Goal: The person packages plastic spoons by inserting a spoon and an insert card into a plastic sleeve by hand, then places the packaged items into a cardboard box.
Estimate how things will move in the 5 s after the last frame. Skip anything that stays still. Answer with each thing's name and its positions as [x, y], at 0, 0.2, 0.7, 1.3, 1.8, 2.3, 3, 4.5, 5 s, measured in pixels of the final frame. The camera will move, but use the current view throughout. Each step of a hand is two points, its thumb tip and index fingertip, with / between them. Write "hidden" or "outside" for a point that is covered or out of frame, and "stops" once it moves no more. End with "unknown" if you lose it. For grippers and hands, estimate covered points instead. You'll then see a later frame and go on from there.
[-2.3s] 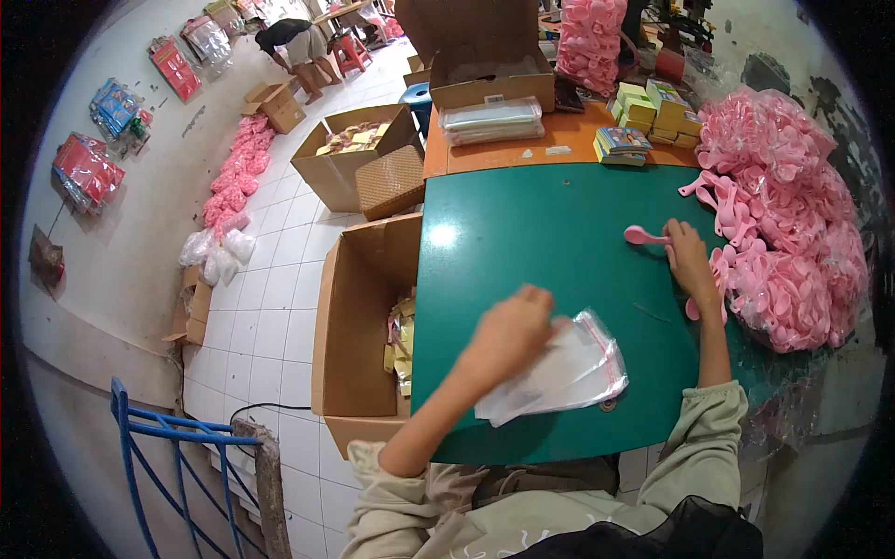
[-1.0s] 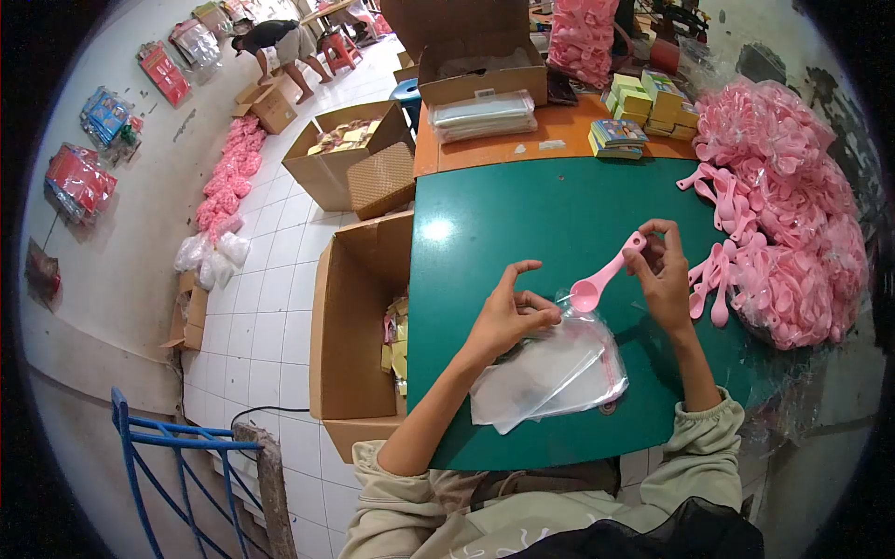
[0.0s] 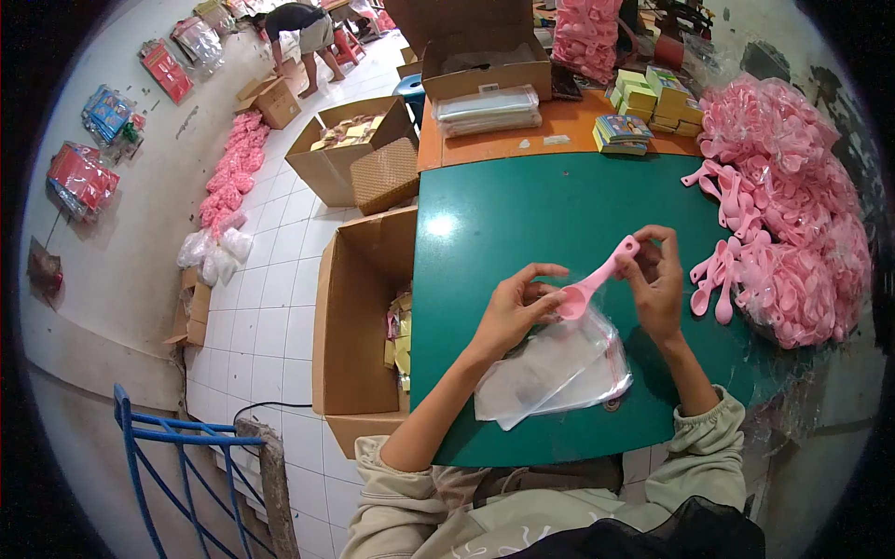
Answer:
pink plastic spoon: [594, 281] [609, 266] [597, 279] [595, 283] [594, 285] [600, 275] [581, 297] [520, 287] [528, 308]
clear plastic sleeve: [543, 349] [542, 351] [542, 349] [542, 349] [542, 346] [542, 347] [552, 327] [533, 272] [547, 294]
printed insert card with yellow back: hidden hidden hidden hidden hidden hidden hidden [594, 212] [593, 263]
left hand: [565, 297]/[562, 271] [564, 301]/[560, 273] [562, 298]/[556, 274] [567, 299]/[563, 275] [567, 294]/[562, 270] [563, 301]/[559, 277] [566, 284]/[573, 279] [542, 230]/[559, 244] [558, 266]/[563, 268]
right hand: [616, 259]/[632, 238] [638, 247]/[655, 232] [622, 257]/[639, 238] [619, 257]/[634, 238] [618, 260]/[634, 242] [625, 259]/[642, 238] [607, 265]/[621, 249] [618, 209]/[612, 190] [615, 261]/[609, 251]

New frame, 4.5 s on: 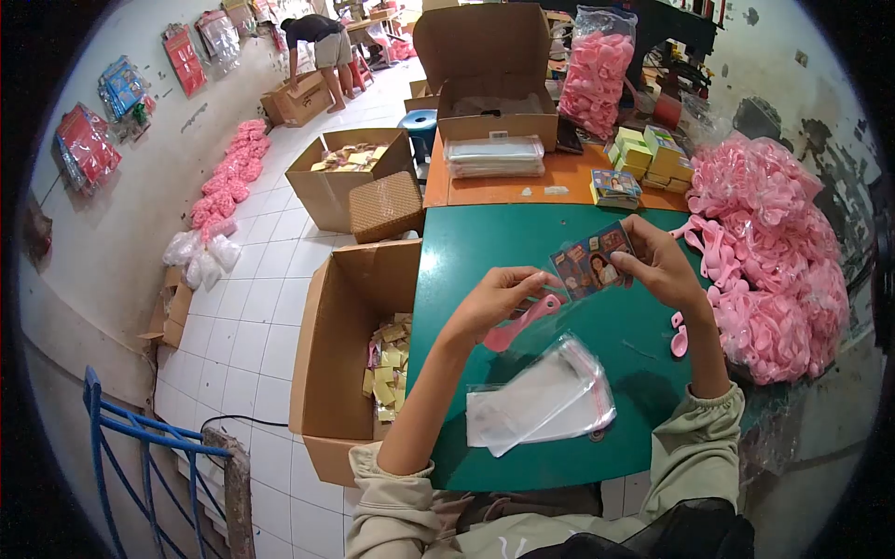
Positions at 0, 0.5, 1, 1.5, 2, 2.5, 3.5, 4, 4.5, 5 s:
pink plastic spoon: [520, 323] [525, 344] [547, 324] [574, 290] hidden hidden [558, 309] [568, 310] [566, 318] [563, 317]
clear plastic sleeve: [534, 310] [545, 331] [564, 316] [588, 292] [554, 290] [549, 302] [547, 297] [557, 298] [550, 299] [547, 297]
printed insert card with yellow back: [593, 260] [587, 306] [561, 309] [574, 281] [553, 272] [550, 289] [549, 281] [556, 287] [549, 293] [546, 291]
left hand: [545, 273]/[557, 287] [556, 306]/[559, 309] [530, 325]/[529, 287] [529, 310]/[513, 276] [534, 327]/[530, 297] [535, 326]/[532, 295] [527, 314]/[539, 306] [543, 325]/[538, 317] [543, 332]/[531, 328] [538, 323]/[527, 316]
right hand: [614, 258]/[610, 242] [608, 304]/[602, 294] [589, 313]/[598, 315] [592, 297]/[599, 286] [553, 338]/[554, 325] [540, 360]/[545, 349] [557, 326]/[565, 306] [578, 322]/[579, 315] [577, 311]/[580, 313] [572, 312]/[577, 310]

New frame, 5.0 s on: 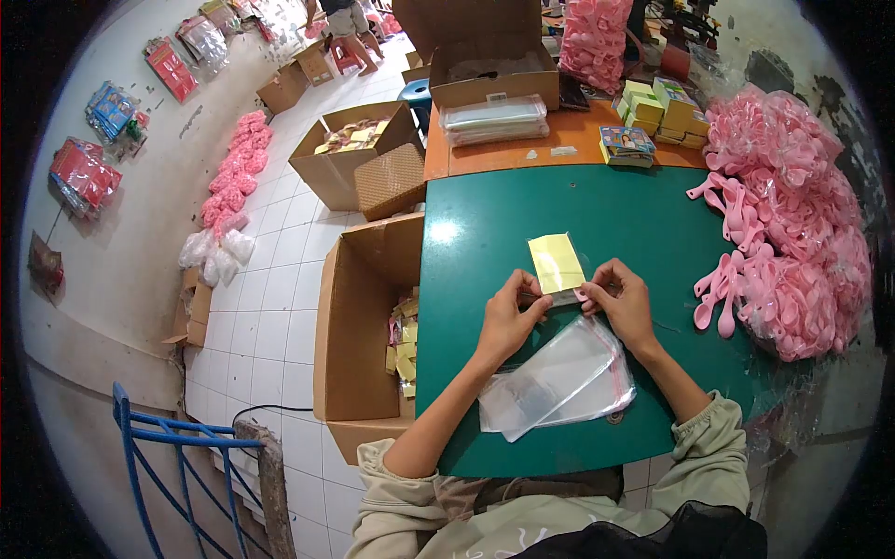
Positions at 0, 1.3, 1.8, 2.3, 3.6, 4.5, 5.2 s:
pink plastic spoon: [576, 291] [486, 287] stops
clear plastic sleeve: [558, 270] [477, 258] stops
printed insert card with yellow back: [557, 263] [477, 251] stops
pink plastic spoon: hidden [663, 278] [593, 288] [604, 286] [597, 303] [526, 333] [525, 319]
clear plastic sleeve: hidden [553, 376] [549, 368] [547, 363] [546, 360] [543, 302] [542, 288]
left hand: [549, 298]/[538, 291] [567, 337]/[566, 319] [558, 321]/[550, 312] [555, 308]/[553, 297] [564, 315]/[566, 290] [533, 281]/[549, 291] [532, 268]/[547, 273]
right hand: [585, 284]/[592, 282] [682, 240]/[681, 230] [626, 270]/[627, 267] [639, 266]/[639, 257] [629, 279]/[631, 271] [597, 201]/[575, 204] [623, 173]/[624, 161]

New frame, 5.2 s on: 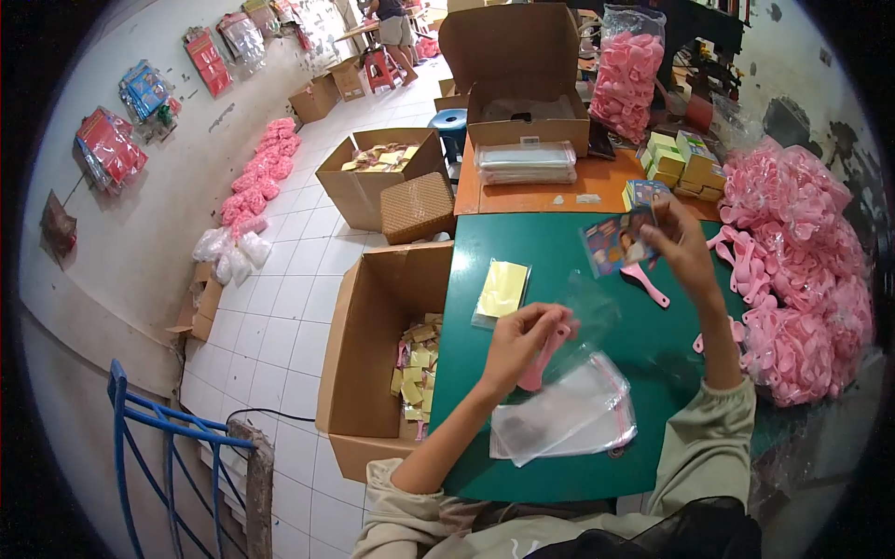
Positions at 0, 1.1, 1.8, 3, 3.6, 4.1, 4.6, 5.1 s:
pink plastic spoon: [544, 356] [615, 306] [579, 315] [583, 336] hidden hidden [574, 340] [577, 331]
clear plastic sleeve: [562, 330] [619, 296] [568, 301] [567, 318] [563, 315] [566, 316] [564, 316] [564, 305]
printed insert card with yellow back: [621, 240] [613, 286] [563, 283] [563, 304] [562, 303] [564, 305] [561, 303] [561, 291]
left hand: [555, 311]/[568, 316] [587, 299]/[589, 264] [559, 309]/[548, 291] [572, 339]/[581, 307] [562, 342]/[570, 322] [568, 349]/[572, 320] [559, 344]/[574, 341] [546, 325]/[553, 304]
right hand: [644, 229]/[646, 218] [639, 288]/[655, 283] [580, 318]/[580, 300] [602, 369]/[608, 359] [571, 370]/[573, 354] [571, 372]/[572, 364] [835, 300]/[841, 291] [578, 324]/[582, 307]

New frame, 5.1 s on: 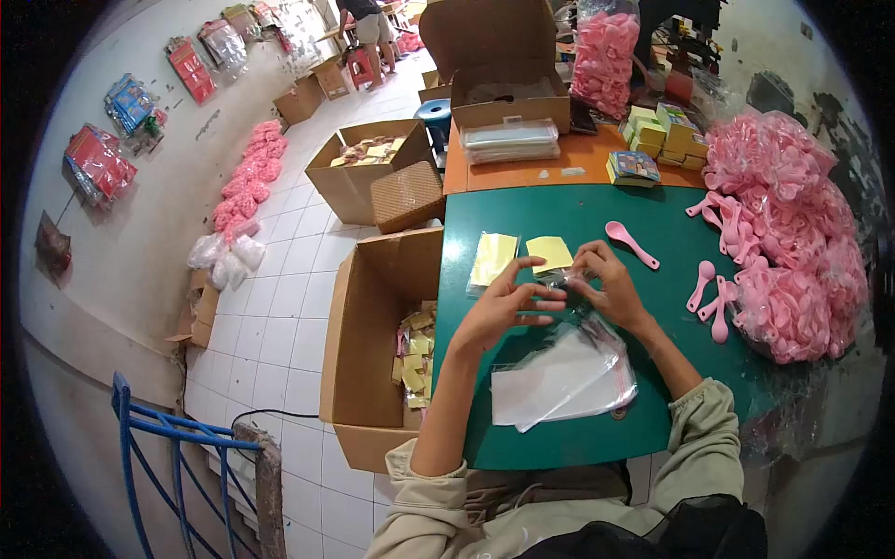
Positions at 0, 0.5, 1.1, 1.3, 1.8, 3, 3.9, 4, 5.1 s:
printed insert card with yellow back: [494, 259] [494, 259] [494, 259] [474, 256] hidden hidden hidden hidden hidden
pink plastic spoon: [569, 293] [572, 287] [572, 286] [535, 275] hidden hidden hidden hidden hidden
clear plastic sleeve: [554, 266] [553, 266] [550, 267] [518, 255] hidden hidden hidden hidden hidden
printed insert card with yellow back: [550, 253] [551, 260] [549, 259] [514, 248] hidden hidden hidden hidden hidden
pink plastic spoon: [631, 243] [631, 243] [631, 243] [631, 243] [631, 243] [631, 243] [600, 264] [602, 268] [580, 301]
clear plastic sleeve: hidden hidden hidden hidden [578, 377] [567, 370] [558, 355] [558, 356] [563, 335]
left hand: [538, 285]/[544, 266] [549, 296]/[539, 296] [548, 289]/[541, 269] [511, 279]/[504, 260] [606, 334]/[621, 304] [573, 340]/[567, 312] [573, 302]/[567, 285] [575, 306]/[570, 289] [574, 292]/[576, 276]
right hand: [570, 285]/[572, 268] [577, 283]/[581, 283] [578, 280]/[571, 271] [603, 260]/[592, 262] [621, 249]/[612, 250] [784, 237]/[792, 222] [618, 251]/[631, 229] [617, 251]/[633, 231] [601, 267]/[609, 259]

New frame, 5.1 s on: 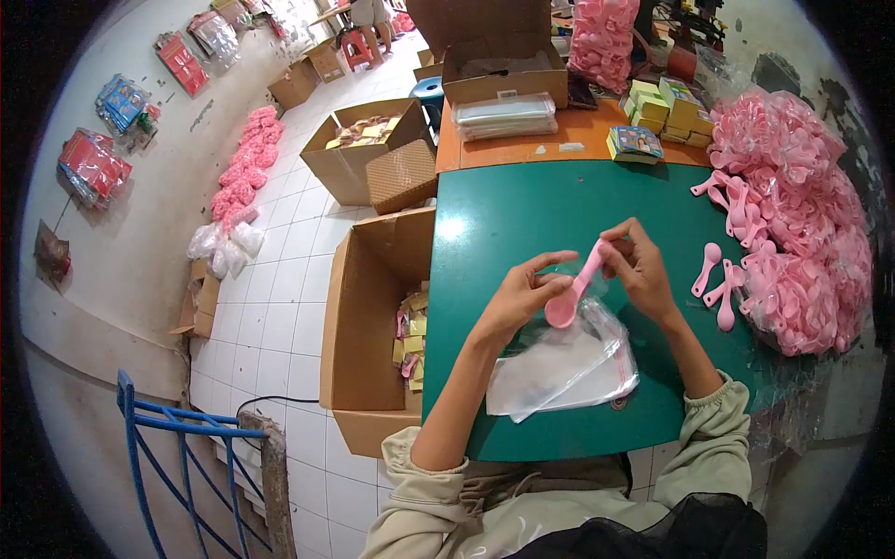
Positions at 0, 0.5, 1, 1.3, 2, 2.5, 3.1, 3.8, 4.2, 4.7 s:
pink plastic spoon: [578, 285] [565, 284] [532, 259] [524, 267] [534, 279] [543, 287] [577, 236] hidden hidden [569, 258]
clear plastic sleeve: [559, 321] [565, 285] [546, 238] [544, 245] [550, 266] [557, 269] [587, 222] [553, 233] [554, 237] [559, 250]
printed insert card with yellow back: hidden hidden [634, 140] [632, 141] [605, 221] [594, 246] [584, 214] [549, 212] [550, 218] [552, 233]
left hand: [570, 276]/[573, 258] [565, 267]/[577, 281] [543, 197]/[559, 205] [547, 209]/[561, 218] [568, 225]/[575, 242] [587, 235]/[597, 236] [544, 239]/[544, 204] [542, 263]/[528, 242] [543, 263]/[538, 246] [543, 273]/[545, 249]
right hand: [601, 248]/[609, 240] [611, 244]/[603, 251] [654, 138]/[663, 142] [651, 138]/[653, 135] [631, 204]/[630, 194] [611, 245]/[616, 232] [620, 219]/[631, 219] [569, 272]/[565, 257] [561, 290]/[560, 279] [637, 285]/[641, 275]

